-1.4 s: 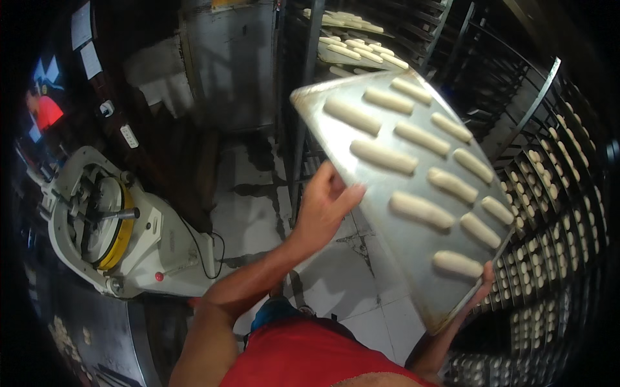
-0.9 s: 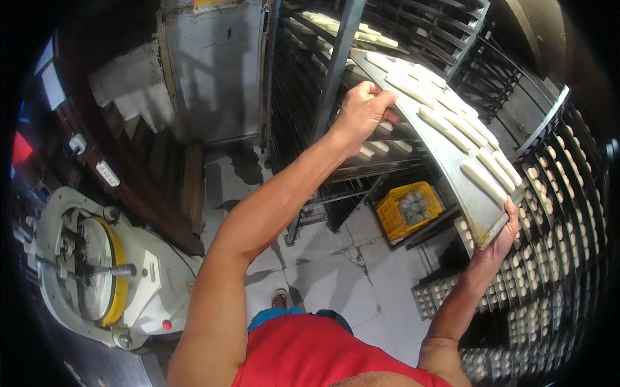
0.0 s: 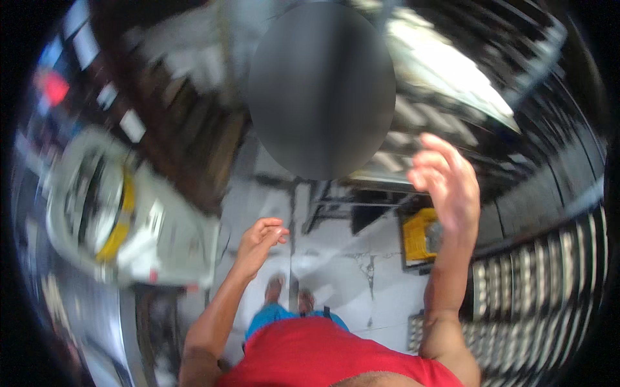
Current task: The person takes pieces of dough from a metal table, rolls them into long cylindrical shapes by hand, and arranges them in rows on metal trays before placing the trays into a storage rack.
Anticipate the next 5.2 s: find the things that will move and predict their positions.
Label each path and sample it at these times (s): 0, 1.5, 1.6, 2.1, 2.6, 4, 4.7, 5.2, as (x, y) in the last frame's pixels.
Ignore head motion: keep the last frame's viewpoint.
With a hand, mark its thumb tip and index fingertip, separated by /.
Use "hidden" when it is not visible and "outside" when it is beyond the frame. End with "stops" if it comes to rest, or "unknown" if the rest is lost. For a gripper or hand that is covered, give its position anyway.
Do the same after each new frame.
piece of dough: hidden (87, 297) (88, 297) (113, 314) (112, 323) hidden hidden hidden
piece of dough: hidden (87, 291) (88, 292) (110, 307) (108, 299) hidden hidden hidden
left hand: (283, 230)/(286, 223) (140, 360)/(138, 361) (133, 351)/(131, 351) (112, 313)/(110, 313) (115, 324)/(113, 323) (110, 304)/(103, 300) (114, 310)/(106, 308) (111, 305)/(107, 303)
right hand: (458, 155)/(426, 139) (90, 294)/(81, 289) (88, 295)/(84, 294) (110, 307)/(106, 304) (112, 301)/(105, 296) (106, 300)/(100, 296) (114, 300)/(105, 294) (108, 298)/(102, 292)

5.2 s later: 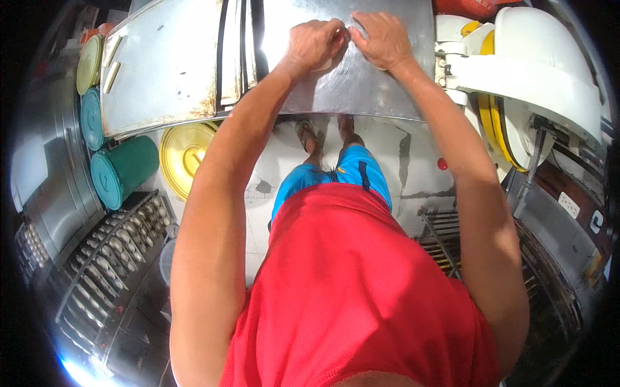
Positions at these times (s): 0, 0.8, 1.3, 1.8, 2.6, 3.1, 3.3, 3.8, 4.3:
piece of dough: hidden hidden hidden hidden (320, 92) (320, 91) (320, 90) (330, 60) (338, 32)
piece of dough: hidden hidden hidden hidden (393, 88) (392, 89) (392, 89) (398, 49) (381, 33)
left hand: (343, 41)/(339, 29) (347, 59)/(338, 36) (347, 52)/(339, 27) (351, 48)/(347, 32) (345, 99)/(332, 64) (358, 41)/(354, 21) (350, 119)/(339, 85) (353, 29)/(344, 6) (344, 26)/(336, 2)
right hand: (353, 32)/(357, 14) (356, 54)/(358, 35) (356, 50)/(362, 31) (353, 43)/(358, 26) (360, 100)/(373, 68) (356, 32)/(366, 8) (361, 111)/(371, 80) (361, 28)/(375, 7) (370, 10)/outside

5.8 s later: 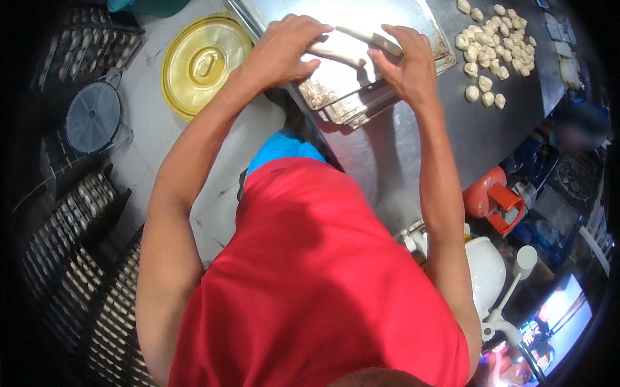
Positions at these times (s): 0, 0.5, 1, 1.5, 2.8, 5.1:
piece of dough: (472, 94) (472, 94) (476, 93) (455, 186) hidden hidden
left hand: (315, 50)/(327, 27) (308, 52)/(314, 36) (443, 76)/(455, 66) (467, 91)/(475, 86) (419, 151)/(435, 143) (406, 150)/(412, 147)
right hand: (368, 51)/(376, 28) (361, 75)/(365, 59) (464, 93)/(474, 90) (435, 185)/(446, 180) (422, 156)/(437, 147) (419, 162)/(432, 158)

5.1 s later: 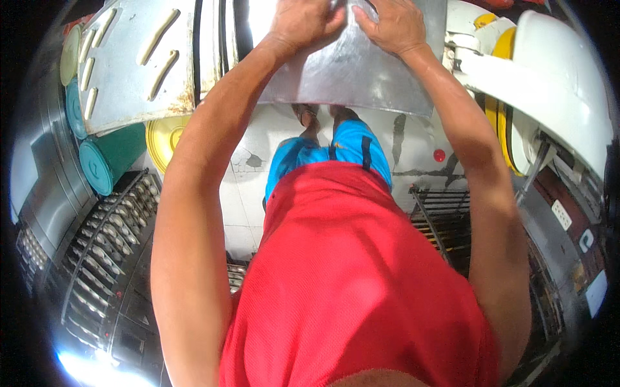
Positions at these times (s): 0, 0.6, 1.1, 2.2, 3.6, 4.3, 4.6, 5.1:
piece of dough: hidden hidden (394, 62) (410, 21) (397, 16) outside stops
piece of dough: hidden hidden hidden hidden (329, 36) (138, 5) (138, 5) (132, 11)
left hand: (337, 17)/(339, 9) (346, 16)/(346, 9) (336, 74)/(323, 37) (350, 3)/outside (330, 49)/(332, 20) (147, 12)/outside (139, 21)/(136, 11) outside
right hand: (361, 11)/outside (360, 8)/outside (367, 73)/(390, 38) outside (408, 28)/(405, 6) outside outside outside

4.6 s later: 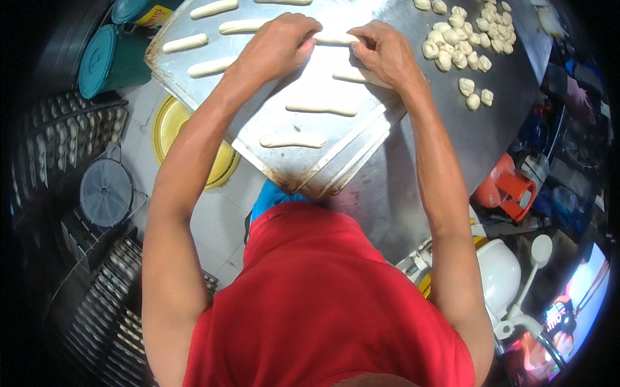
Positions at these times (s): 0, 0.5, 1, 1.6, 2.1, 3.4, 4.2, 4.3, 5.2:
piece of dough: (444, 62) (445, 59) (434, 194) hidden hidden hidden hidden hidden (413, 231)
left hand: (309, 41)/(315, 25) (395, 50)/(401, 30) (440, 79)/(441, 66) (410, 179)/(424, 166) (413, 183)/(423, 172) (406, 182)/(413, 172) (396, 198)/(408, 181) (400, 193)/(408, 180) (384, 219)/(399, 199)
right hand: (354, 48)/(353, 33) (439, 60)/(447, 54) (429, 195)/(436, 188) (426, 177)/(444, 167) (423, 184)/(437, 172) (416, 191)/(428, 183) (402, 203)/(418, 190) (404, 196)/(417, 183) (395, 219)/(417, 207)

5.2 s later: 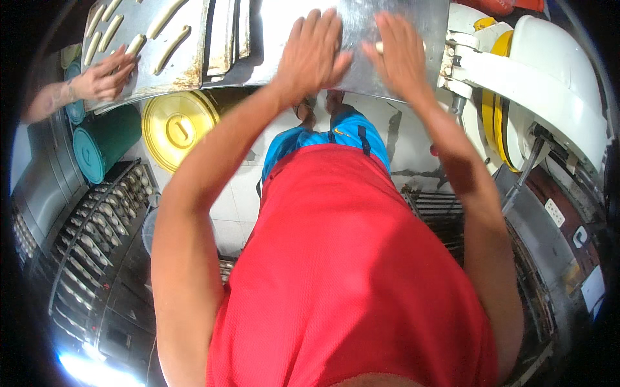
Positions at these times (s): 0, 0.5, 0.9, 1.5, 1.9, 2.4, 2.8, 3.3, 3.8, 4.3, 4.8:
metal baking tray with browned corners: (141, 35) (141, 35) (141, 35) (141, 35) (141, 35) (141, 35) (141, 35) (135, 33) (208, 79) (387, 307) (369, 384)
piece of dough: (399, 47) (404, 44) (408, 42) (408, 26) (408, 30) (413, 2) (434, 9) stops
piece of dough: hidden hidden (334, 54) (348, 36) (353, 40) (362, 7) (367, 9) stops
left hand: (350, 57)/(344, 23) outside (360, 60)/(359, 26) (369, 34)/outside (374, 49)/(355, 16) (379, 4)/outside (198, 68)/(204, 72) (208, 86)/(215, 87) (261, 181)/(265, 150) (292, 282)/(312, 245) (285, 268)/(303, 264)
right hand: (365, 48)/(379, 19) outside (378, 45)/(390, 16) (394, 28)/(401, 0) (394, 36)/(400, 10) outside outside (267, 22)/(260, 32) (328, 91)/(291, 76) (402, 320)/(402, 295) (324, 370)/(341, 368)

